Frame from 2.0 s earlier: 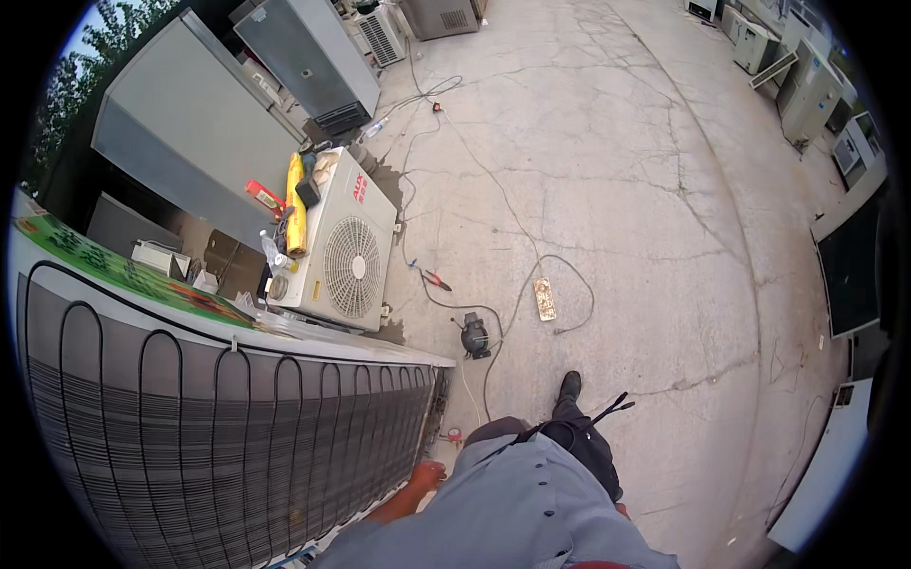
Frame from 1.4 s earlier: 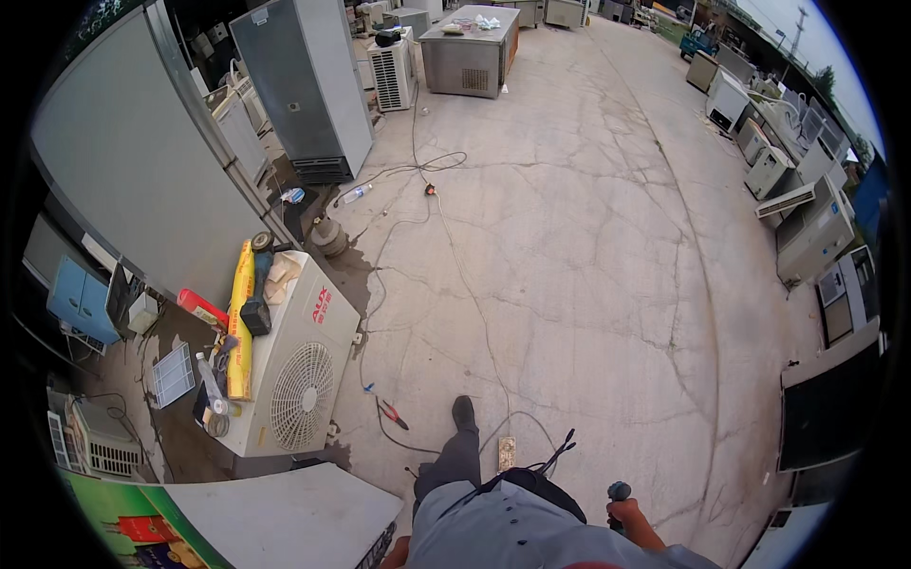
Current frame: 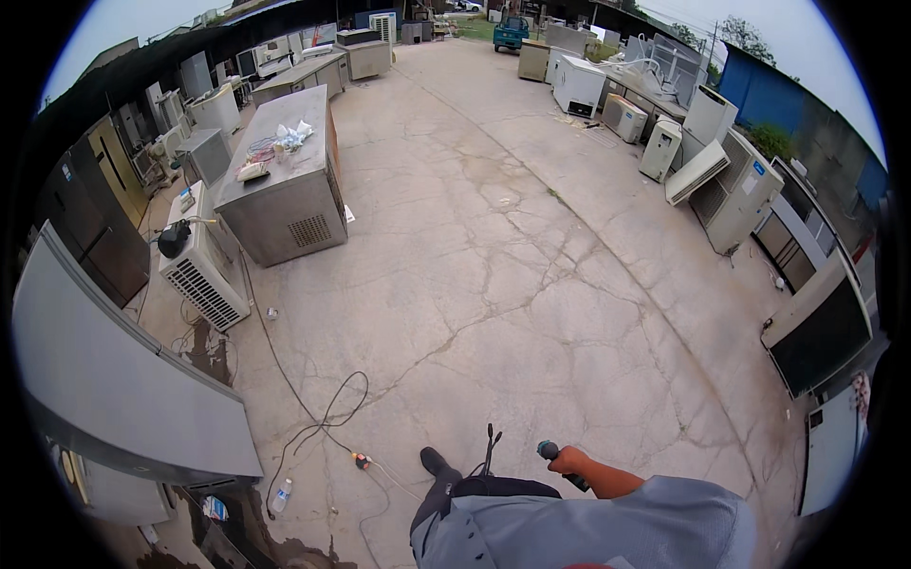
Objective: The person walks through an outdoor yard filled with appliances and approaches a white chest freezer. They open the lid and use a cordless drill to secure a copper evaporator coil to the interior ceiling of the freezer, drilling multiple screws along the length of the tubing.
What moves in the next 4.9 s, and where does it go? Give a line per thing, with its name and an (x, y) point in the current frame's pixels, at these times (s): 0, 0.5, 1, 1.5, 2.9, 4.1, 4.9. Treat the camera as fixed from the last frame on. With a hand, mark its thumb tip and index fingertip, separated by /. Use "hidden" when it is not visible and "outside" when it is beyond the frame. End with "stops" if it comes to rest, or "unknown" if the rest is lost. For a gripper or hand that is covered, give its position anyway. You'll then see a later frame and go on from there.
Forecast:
teal cordless drill: (558, 458) (513, 338) (473, 239) hidden (294, 149) (289, 157) (293, 148)
left hand: (406, 542)/(409, 543) (323, 428)/(324, 425) (305, 313)/(305, 317) (279, 180)/(279, 182) (284, 169)/(283, 169) (283, 174)/(281, 175) (277, 166)/(282, 168)
right hand: (550, 468)/(558, 470) (517, 418)/(527, 423) (468, 247)/(470, 248) (420, 246)/(422, 248) (293, 150)/(297, 151) (286, 158)/(292, 162) (292, 149)/(296, 151)

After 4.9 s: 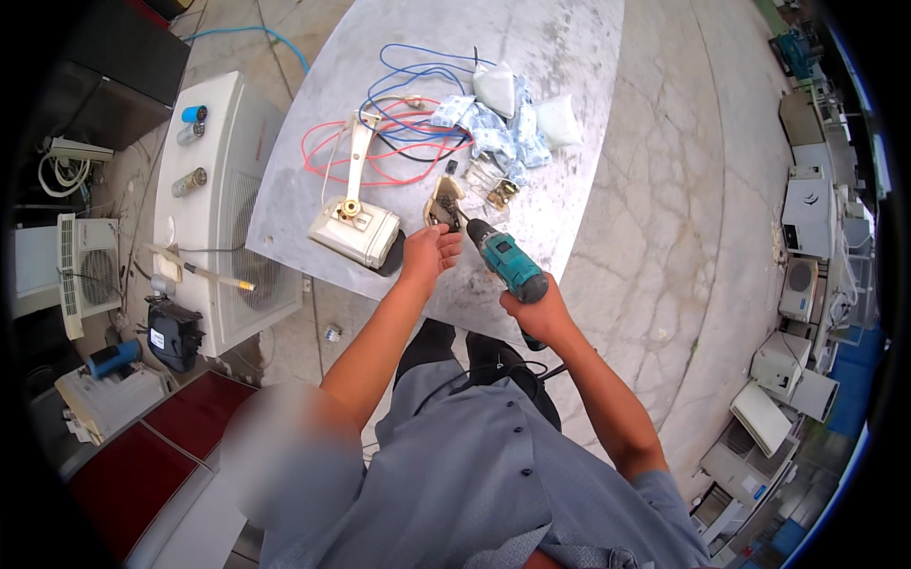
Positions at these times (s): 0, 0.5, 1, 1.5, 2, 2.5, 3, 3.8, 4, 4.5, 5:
teal cordless drill: (510, 266) (493, 251) (485, 231) (482, 241) (525, 278) (470, 242) (470, 236) (504, 269) (475, 234) (492, 243) (524, 270)
left hand: (440, 228)/(450, 228) (439, 223)/(451, 221) (440, 220)/(436, 212) (440, 219)/(451, 219) (447, 206)/(460, 207) (441, 250)/(448, 243) (439, 249)/(453, 244) (431, 234)/(440, 230) (431, 276)/(439, 265) (440, 239)/(458, 233) (441, 269)/(446, 253)
right hand: (502, 299)/(510, 292) (487, 282)/(496, 280) (476, 254)/(482, 256) (478, 269)/(489, 260) (516, 315)/(524, 305) (465, 273)/(478, 265) (466, 264)/(478, 258) (498, 309)/(508, 295) (471, 261)/(482, 253) (491, 273)/(499, 262) (518, 303)/(522, 295)

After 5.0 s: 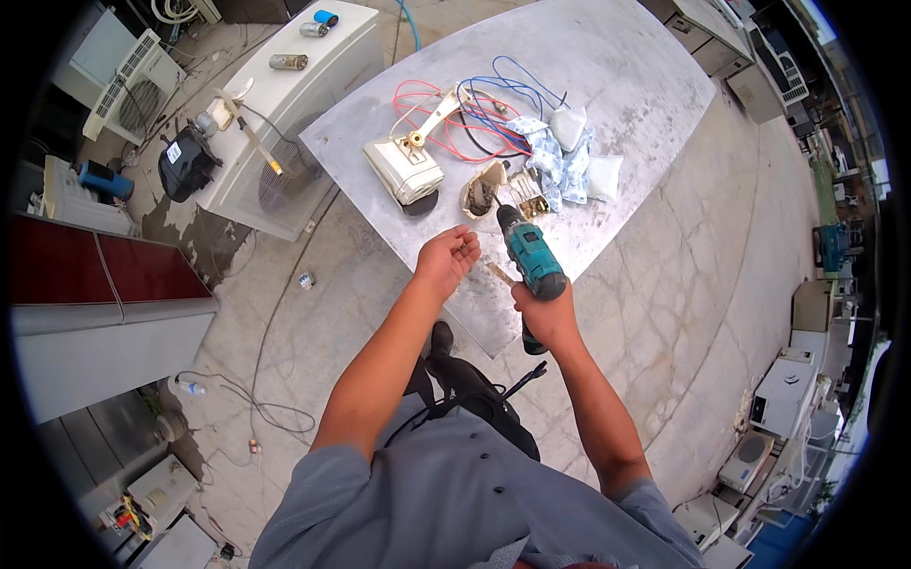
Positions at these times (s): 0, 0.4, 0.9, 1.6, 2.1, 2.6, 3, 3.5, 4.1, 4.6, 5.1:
teal cordless drill: (532, 259) (518, 207) (551, 231) (311, 467) (282, 436) (194, 502) (211, 533) (228, 560) outside outside outside
left hand: (456, 237)/(467, 229) (375, 360)/(384, 354) (437, 271)/(452, 271) (249, 424)/(251, 417) outside outside outside outside outside outside outside
right hand: (515, 285)/(519, 283) (503, 215)/(505, 214) (534, 256)/(534, 245) (332, 488)/(318, 466) (291, 442)/(293, 437) (199, 505)/(197, 499) (225, 534)/(222, 530) (230, 562)/(228, 559) outside outside outside

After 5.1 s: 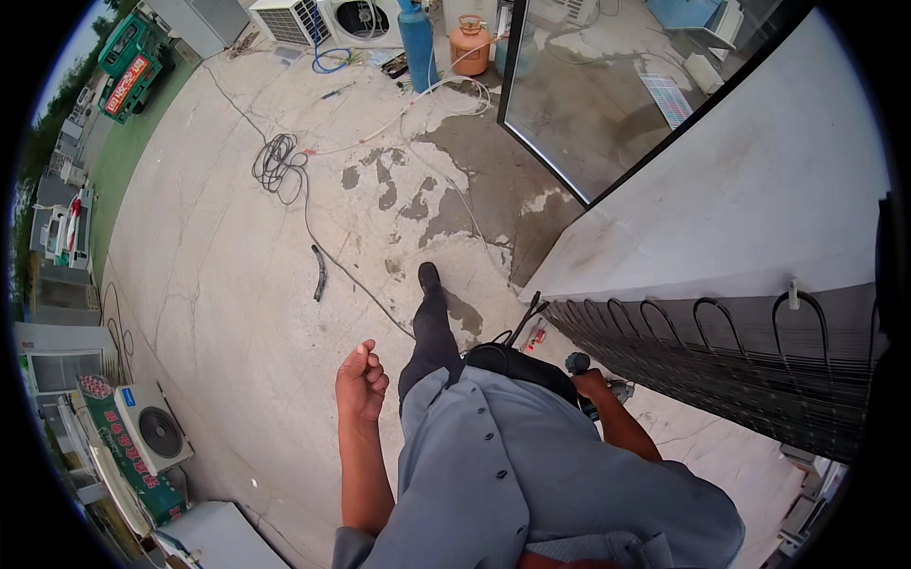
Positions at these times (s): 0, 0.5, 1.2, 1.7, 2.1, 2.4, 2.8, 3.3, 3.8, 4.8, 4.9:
teal cordless drill: (579, 370) (559, 294) (511, 162) hidden hidden hidden (518, 82) (567, 92) (593, 150) (635, 166) (644, 172)
black-framed glass fridge door: (626, 85) (626, 85) (628, 53) (600, 52) (597, 21) (708, 6) stops
left hand: (359, 345)/(369, 342) (372, 79)/(380, 84) outside outside/(541, 4) outside/(539, 1) (622, 14)/(620, 20) (675, 37)/(668, 35) (727, 104)/(723, 102) (755, 187)/(750, 189) (774, 263)/(766, 257) (796, 274)/(787, 269)
right hand: (566, 381)/(576, 387) (523, 293)/(534, 309) (494, 181)/(494, 186) (430, 126)/(424, 136) (446, 87)/(435, 93) (457, 78)/(445, 82) (517, 75)/(504, 74) (575, 87)/(563, 84) (606, 142)/(597, 137) (652, 164)/(648, 162) (661, 172)/(656, 169)

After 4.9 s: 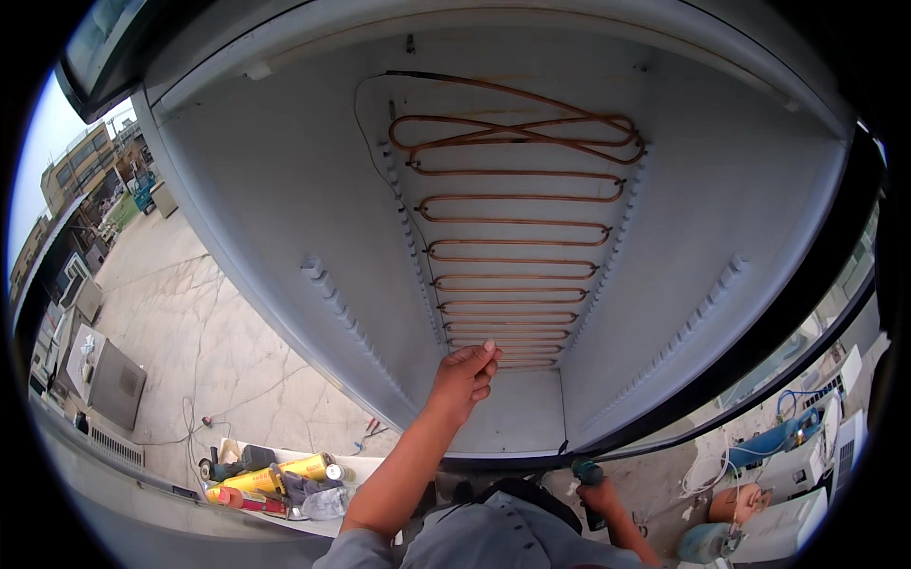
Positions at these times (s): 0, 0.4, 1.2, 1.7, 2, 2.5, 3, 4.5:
teal cordless drill: (589, 479) (584, 434) (538, 438) (526, 429) (526, 424) (534, 416) stops
left hand: (488, 346)/(498, 354) (464, 300)/(480, 288) (438, 461)/(450, 457) (431, 554)/(441, 551) (435, 525)/(445, 522) (497, 307)/(500, 310) (450, 118)/(463, 133) (429, 165)/(432, 169)
right hand: (579, 489)/(581, 492) (576, 451)/(578, 454) (541, 457)/(548, 447) (533, 447)/(538, 427) (535, 434)/(540, 419) (571, 261)/(558, 264) (624, 157)/(609, 161) (620, 96)/(610, 105)

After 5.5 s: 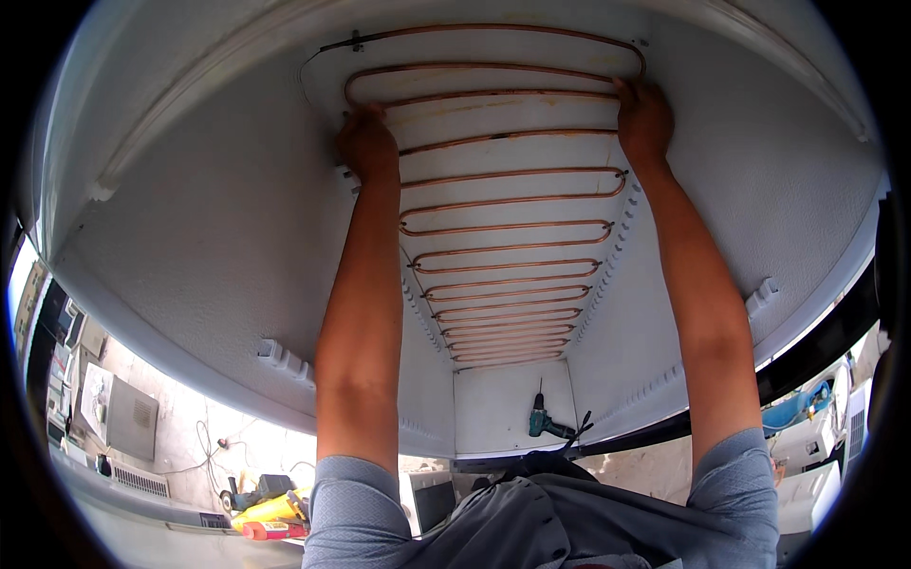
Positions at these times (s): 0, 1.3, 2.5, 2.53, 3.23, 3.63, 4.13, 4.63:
copper evaporator coil: (503, 192) (496, 191) (500, 201) (501, 203) (513, 191) (521, 191) (502, 179) (501, 180)
left hand: (370, 109)/(382, 114) (378, 127)/(388, 130) (372, 122)/(389, 126) (374, 123)/(392, 126) (463, 116)/(457, 114) (544, 113)/(536, 104) (590, 125)/(599, 117) (588, 132)/(597, 123)
right hand: (617, 82)/(626, 92) (610, 60)/(622, 105) (610, 74)/(626, 83) (611, 74)/(628, 83) (608, 84)/(624, 98) (614, 73)/(614, 94) (621, 64)/(615, 75) (622, 44)/(616, 53)

